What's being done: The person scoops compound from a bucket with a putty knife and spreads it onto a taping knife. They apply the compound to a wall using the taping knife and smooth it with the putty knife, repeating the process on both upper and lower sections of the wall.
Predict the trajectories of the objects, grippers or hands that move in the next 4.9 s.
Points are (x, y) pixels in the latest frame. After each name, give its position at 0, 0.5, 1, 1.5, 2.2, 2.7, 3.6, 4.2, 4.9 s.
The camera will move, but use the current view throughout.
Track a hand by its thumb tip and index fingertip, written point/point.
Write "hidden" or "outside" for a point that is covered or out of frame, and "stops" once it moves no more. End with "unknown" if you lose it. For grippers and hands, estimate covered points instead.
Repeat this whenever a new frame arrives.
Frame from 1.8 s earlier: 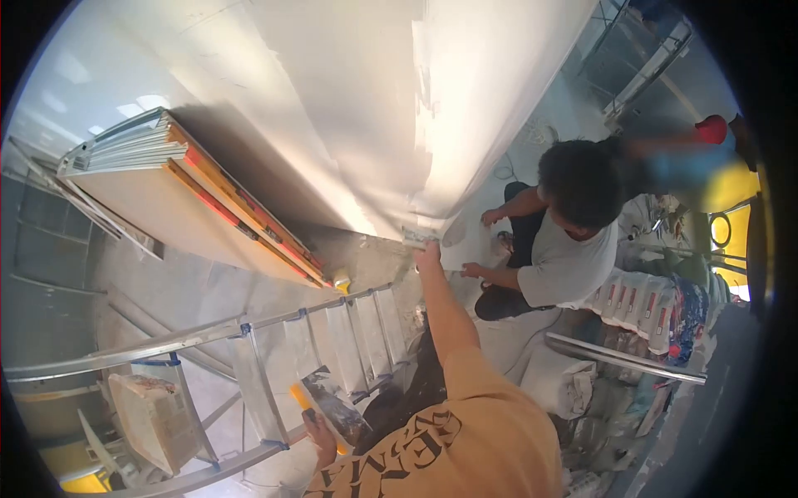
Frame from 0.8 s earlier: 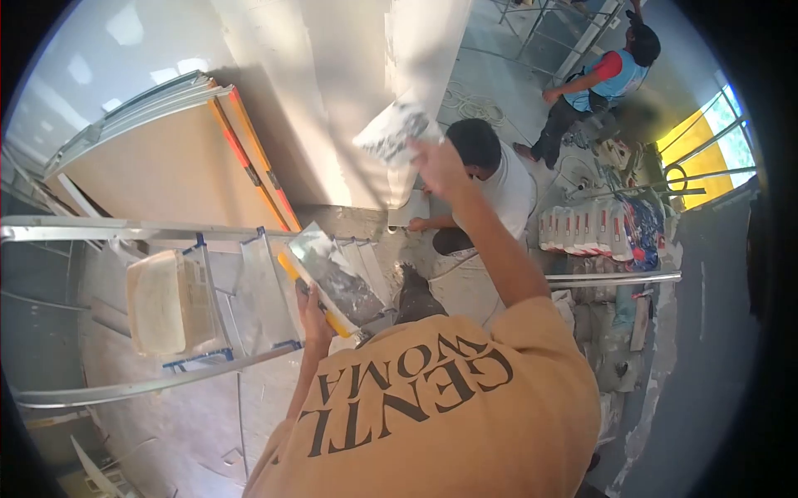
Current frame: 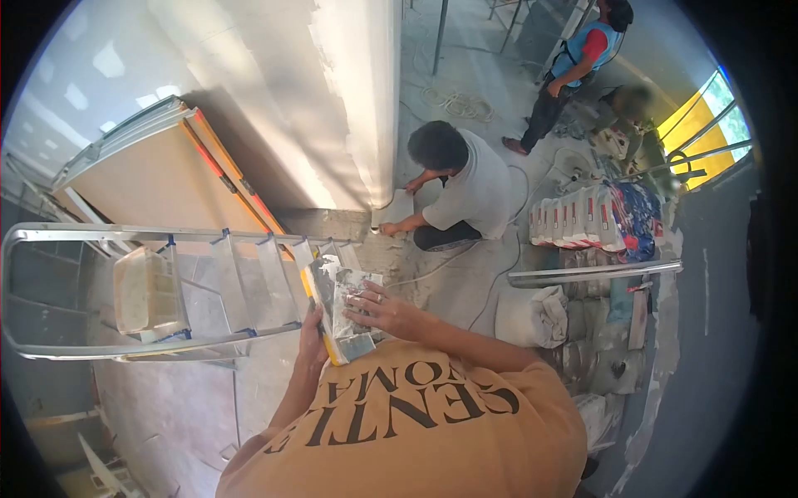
wide taping knife with yellow handle: (334, 311) (362, 319) (338, 317) (345, 325) (353, 327) stops
small metal putty knife: (358, 296) (415, 278) (460, 289) (468, 290) (468, 292) (467, 292) (466, 293) stops
left hand: (319, 307)/(328, 292) (345, 317)/(355, 306) (318, 320)/(327, 306) (326, 329)/(334, 315) (334, 330)/(341, 316) (335, 330)/(338, 313) (339, 330)/(342, 315) stops
right hand: (371, 322)/(346, 313) (426, 297)/(409, 285) (468, 300)/(468, 280) (474, 302)/(475, 285) (474, 303)/(475, 286) (473, 302)/(472, 286) (471, 304)/(473, 287) (468, 303)/(466, 288) (466, 303)/(466, 287)

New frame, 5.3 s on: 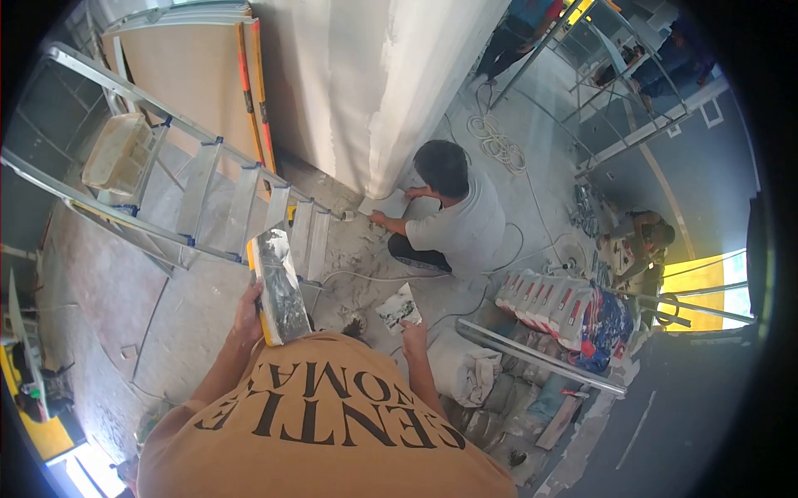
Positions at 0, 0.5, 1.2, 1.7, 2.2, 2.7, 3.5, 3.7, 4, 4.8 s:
wide taping knife with yellow handle: (278, 286) (279, 284) (279, 273) (316, 243) (294, 248) (77, 282) hidden hidden hidden hidden
small metal putty knife: (399, 309) (399, 309) (397, 302) (349, 280) (367, 267) (345, 268) (192, 192) (195, 186) (182, 187) (147, 167)
aluminium stepladder: (186, 188) (186, 188) (186, 188) (186, 188) (186, 188) (186, 188) (170, 169) (170, 167) (161, 170) (141, 159)
square plastic compound bucket: (118, 156) (118, 156) (118, 156) (118, 156) (118, 156) (118, 156) (120, 154) (121, 152) (111, 156) (96, 135)
left hand: (259, 279)/(274, 272) (261, 279)/(276, 270) (259, 270)/(262, 256) (300, 253)/(289, 237) (278, 243)/(269, 229) (54, 295)/(62, 278) unknown
right hand: (399, 322)/(409, 306) (399, 321)/(407, 306) (401, 314)/(406, 302) (357, 279)/(362, 265) (375, 272)/(380, 257) (354, 270)/(347, 255) (196, 195)/(199, 190) (197, 191)/(206, 186) (184, 190)/(194, 185) (149, 168)/(159, 167)

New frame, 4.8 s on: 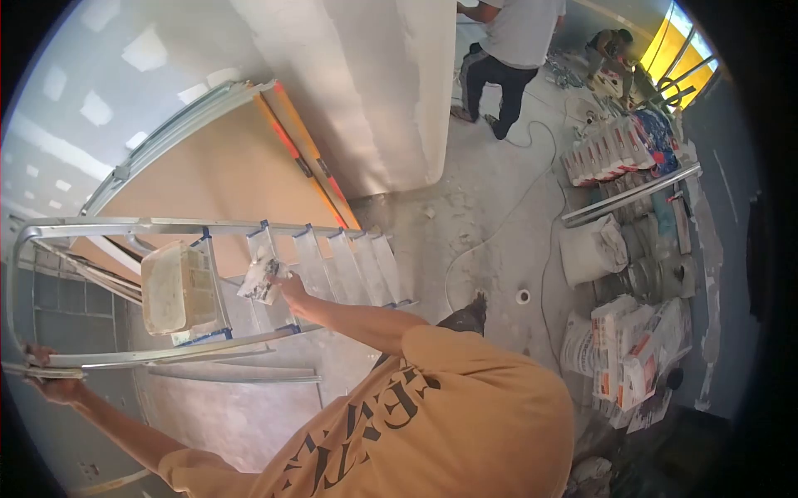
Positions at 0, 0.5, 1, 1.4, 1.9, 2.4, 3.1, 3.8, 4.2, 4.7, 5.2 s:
wide taping knife with yellow handle: (44, 371) (46, 348) (98, 414) (285, 384) (235, 308) (224, 303) (233, 303) (231, 322) (241, 275) (425, 158) (430, 155)
small metal putty knife: (261, 279) (269, 275) (387, 233) (290, 188) (154, 295) (173, 292) (180, 295) (154, 261) (225, 136) (471, 150) (528, 150)
left hand: (29, 376)/(27, 346) (35, 356)/(34, 327) (90, 426)/(79, 402) (277, 400)/(271, 394) (245, 314)/(233, 315) (229, 304)/(220, 306) (237, 303)/(227, 302) (235, 322)/(224, 320) (220, 289)/(221, 278) (404, 161)/(420, 159) (410, 152)/(417, 146)
right hand: (267, 276)/(272, 271) (276, 270)/(275, 268) (396, 235)/(385, 231) (296, 188)/(279, 180) (150, 283)/(145, 295) (167, 284)/(168, 296) (172, 306)/(175, 306) (143, 258)/(145, 257) (233, 134)/(233, 122) (491, 178)/(469, 158) (533, 172)/(527, 147)

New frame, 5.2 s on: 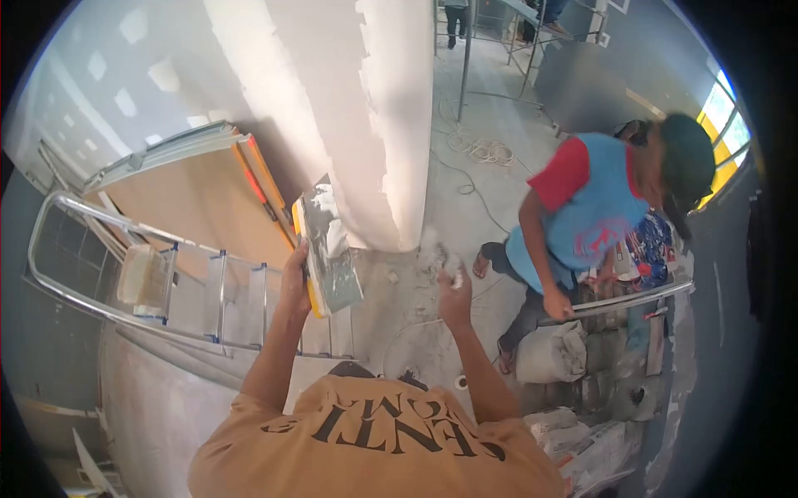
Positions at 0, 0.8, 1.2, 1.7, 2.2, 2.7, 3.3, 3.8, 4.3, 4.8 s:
wide taping knife with yellow handle: (327, 247) (354, 229) (360, 220) (369, 243) (388, 313) (398, 306) (373, 248) (368, 252) stops
small metal putty knife: (435, 258) (386, 233) (373, 210) (439, 255) (419, 317) (430, 336) (434, 259) (406, 258) stops
left hand: (305, 243)/(321, 236) (343, 220)/(341, 213) (347, 211)/(360, 216) (361, 233)/(373, 237) (385, 303)/(390, 306) (394, 297)/(401, 301) (365, 243)/(372, 243) (358, 250)/(362, 247) stops
right hand: (435, 280)/(434, 254) (390, 241)/(394, 231) (381, 232)/(366, 212) (436, 268)/(438, 254) (419, 322)/(425, 319) (430, 342)/(435, 340) (436, 260)/(437, 256) (406, 254)/(407, 251) stops

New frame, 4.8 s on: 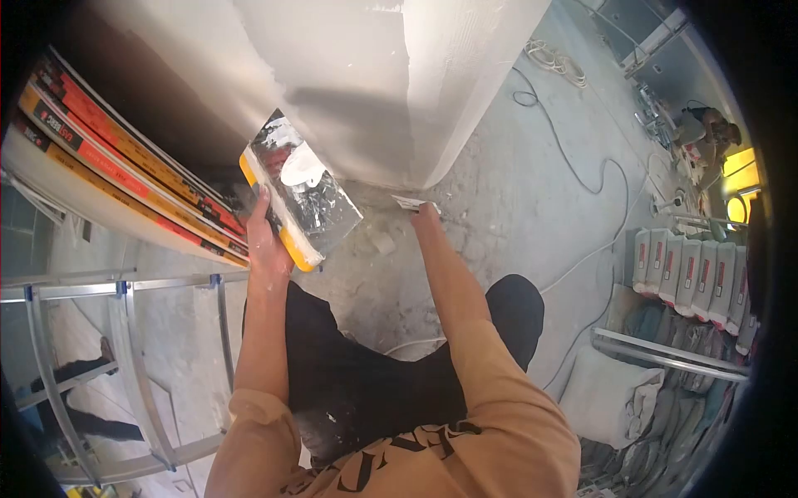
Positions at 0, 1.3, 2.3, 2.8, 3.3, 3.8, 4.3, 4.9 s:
wide taping knife with yellow handle: (301, 190) (327, 181) (295, 189) (290, 193) (289, 189) (292, 189) stops
small metal putty knife: (413, 203) (390, 187) (417, 209) (412, 196) (412, 184) (407, 201) (411, 196) (401, 202)
left hand: (266, 187)/(282, 176) (308, 184)/(302, 165) (258, 188)/(275, 173) (252, 192)/(267, 177) (253, 187)/(268, 172) (256, 186)/(270, 173) (257, 183)/(270, 172) (257, 179)/(273, 168)
right hand: (420, 188)/(422, 183) (406, 191)/(407, 171) (422, 207)/(422, 199) (417, 193)/(415, 190) (423, 179)/(419, 176) (413, 196)/(410, 193) (417, 191)/(415, 186) (409, 194)/(407, 187)

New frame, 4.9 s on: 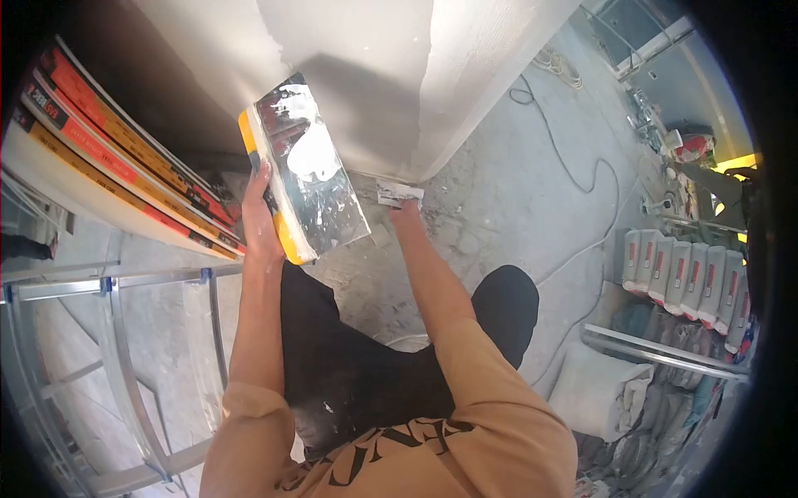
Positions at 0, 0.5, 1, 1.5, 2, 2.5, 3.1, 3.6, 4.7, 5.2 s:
wide taping knife with yellow handle: (304, 169) (304, 170) (303, 159) (302, 155) (343, 169) (369, 198) (303, 166) (295, 169) (304, 144) (300, 167)
small metal putty knife: (399, 194) (400, 186) (409, 172) (433, 187) (410, 206) (435, 185) (403, 193) (398, 185) (435, 146) (395, 193)
left hand: (264, 163)/(281, 152) (264, 163)/(282, 153) (268, 156)/(278, 146) (270, 152)/(281, 143) (326, 165)/(324, 146) (353, 192)/(344, 162) (262, 165)/(279, 148) (256, 166)/(271, 150) (273, 145)/(285, 134) (261, 163)/(277, 147)
right hand: (408, 187)/(406, 179) (402, 184)/(406, 176) (411, 166)/(406, 161) (437, 197)/(438, 176) (421, 214)/(425, 188) (447, 195)/(440, 171) (401, 193)/(405, 186) (401, 187)/(403, 182) (435, 153)/(435, 142) (394, 195)/(395, 188)

